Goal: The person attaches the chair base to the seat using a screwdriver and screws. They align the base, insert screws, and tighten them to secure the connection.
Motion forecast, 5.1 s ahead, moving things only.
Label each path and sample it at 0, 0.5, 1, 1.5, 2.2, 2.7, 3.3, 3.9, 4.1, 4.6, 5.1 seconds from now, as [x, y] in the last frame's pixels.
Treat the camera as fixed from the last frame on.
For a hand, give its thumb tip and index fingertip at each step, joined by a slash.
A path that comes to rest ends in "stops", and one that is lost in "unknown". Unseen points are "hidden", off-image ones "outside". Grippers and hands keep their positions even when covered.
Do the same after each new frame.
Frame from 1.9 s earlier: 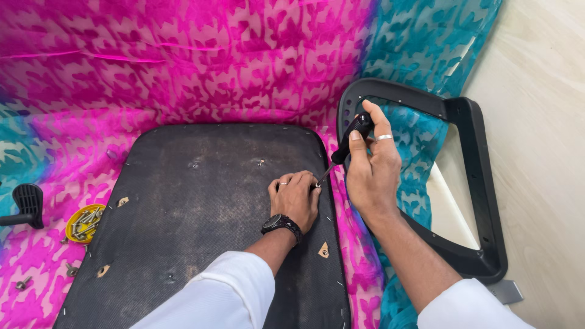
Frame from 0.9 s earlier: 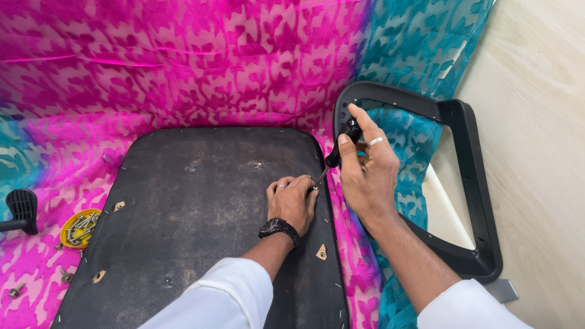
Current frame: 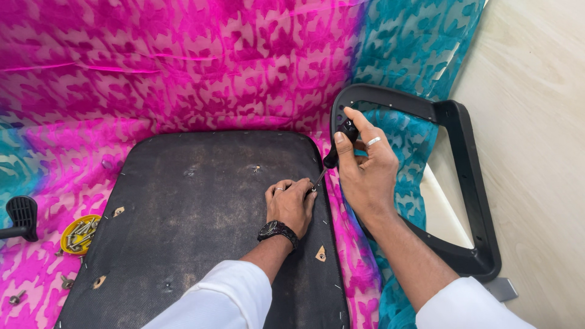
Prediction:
right hand: [338, 135]/[346, 109] [338, 129]/[345, 112] [349, 128]/[351, 108] [340, 127]/[349, 102] [335, 128]/[349, 105] [330, 131]/[346, 110] [329, 135]/[342, 108] [338, 133]/[347, 104] [326, 133]/[338, 109] [336, 130]/[345, 105] [343, 131]/[352, 104]

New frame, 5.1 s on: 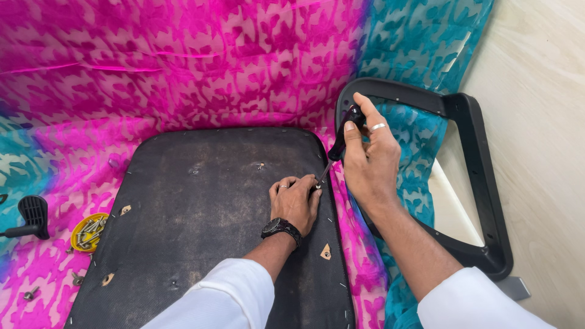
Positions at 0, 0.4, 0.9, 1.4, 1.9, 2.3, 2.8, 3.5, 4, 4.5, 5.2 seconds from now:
black-handled screwdriver: [339, 148] [339, 149] [337, 151] [338, 150] [337, 150] [339, 148] [336, 148] [337, 151] [331, 150] [332, 147] [328, 150]
right hand: [347, 126]/[356, 98] [346, 125]/[354, 97] [335, 128]/[349, 103] [339, 129]/[356, 97] [331, 128]/[349, 97] [342, 121]/[359, 92] [345, 120]/[358, 91] [338, 122]/[353, 102] [323, 129]/[341, 99] [328, 123]/[338, 94] [324, 126]/[333, 99]

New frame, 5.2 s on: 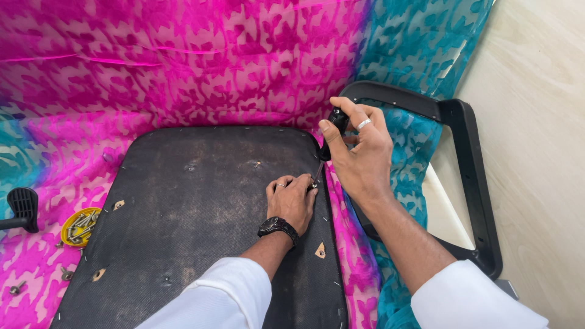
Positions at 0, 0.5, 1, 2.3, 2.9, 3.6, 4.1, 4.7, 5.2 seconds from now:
right hand: [325, 125]/[334, 100] [319, 126]/[329, 100] [325, 123]/[334, 97] [335, 120]/[343, 96] [321, 127]/[335, 100] [326, 125]/[340, 97] [331, 127]/[345, 95] [333, 122]/[349, 96] [332, 123]/[350, 96]

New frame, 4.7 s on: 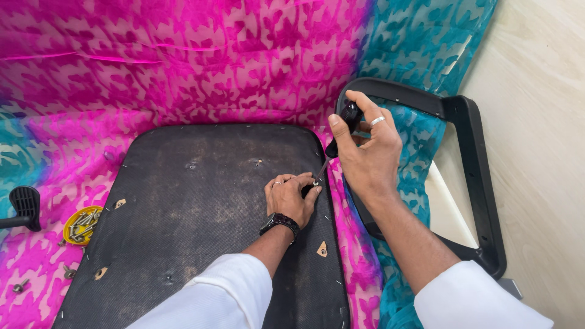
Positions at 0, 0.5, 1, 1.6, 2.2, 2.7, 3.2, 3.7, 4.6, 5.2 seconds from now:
black-handled screwdriver: [335, 144] [336, 144] [341, 142] [347, 141] [327, 147] [333, 146] [336, 145] [334, 146] [359, 144] [366, 169]
right hand: [335, 118]/[351, 92] [333, 120]/[352, 92] [344, 117]/[363, 88] [354, 120]/[372, 90] [316, 130]/[329, 98] [326, 124]/[340, 98] [342, 120]/[351, 92] [334, 121]/[347, 94] [376, 121]/[404, 93] [385, 144]/[401, 126]

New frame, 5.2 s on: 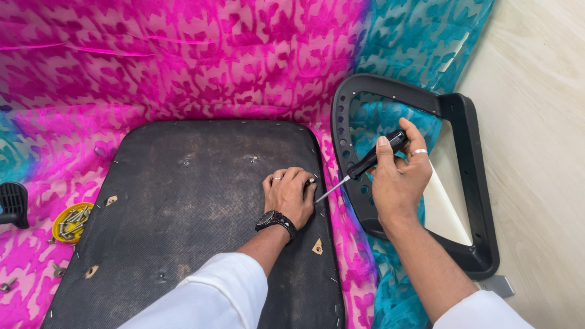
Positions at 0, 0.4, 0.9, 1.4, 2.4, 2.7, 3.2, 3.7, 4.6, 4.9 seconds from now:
black-handled screwdriver: [363, 166] [372, 207] [364, 247] [354, 249] [305, 243] [305, 246] [299, 276] [297, 273] [300, 272] [301, 269]
silver screw: [312, 180] [311, 180] [311, 180] [296, 186] [263, 199] [254, 220] [218, 230] [143, 229] [58, 241] hidden
left hand: [313, 186]/[312, 181] [313, 184]/[310, 183] [314, 183]/[310, 180] [317, 180]/[311, 179] [272, 198]/[266, 203] [262, 222]/[256, 219] [220, 235]/[227, 226] [150, 236]/[143, 232] [60, 241]/[52, 241] [25, 267]/[23, 262]
right hand: [382, 142]/[399, 123] [364, 162]/[363, 145] [336, 207]/[338, 192] [340, 225]/[340, 194] [295, 221]/[321, 189] [295, 219]/[320, 191] [276, 231]/[291, 214] [272, 224]/[287, 211] stops

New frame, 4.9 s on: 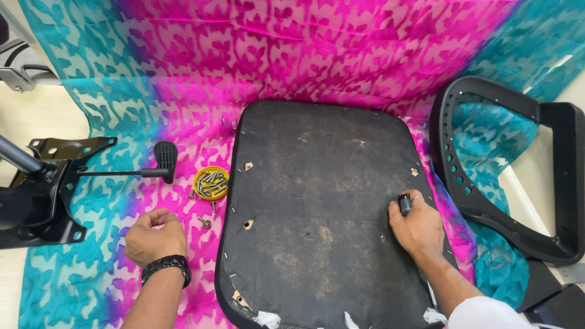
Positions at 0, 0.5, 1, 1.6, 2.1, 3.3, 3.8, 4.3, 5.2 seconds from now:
black-handled screwdriver: [420, 247] [418, 243] [419, 244] [417, 242] [415, 245] [454, 260] [450, 261] [421, 262] [360, 264]
silver screw: hidden hidden hidden [205, 192] hidden [418, 226] [411, 233] [367, 231] [313, 226]
flanged metal nut: [164, 232] [164, 232] [159, 236] hidden hidden [436, 231] [428, 237] [382, 236] [319, 230]
left hand: [166, 217]/[163, 213] [166, 242]/[156, 222] [171, 237]/[167, 232] [207, 194]/[202, 189] [305, 207]/[301, 201] [418, 227]/[415, 222] [420, 234]/[408, 234] [366, 233]/[364, 229] [310, 231]/[315, 224]
right hand: [392, 203]/[404, 196] [391, 200]/[403, 195] [391, 201]/[404, 196] [391, 201]/[404, 192] [392, 203]/[404, 194] [421, 225]/[411, 225] [415, 231]/[406, 230] [376, 230]/[364, 230] [320, 219]/[325, 232]

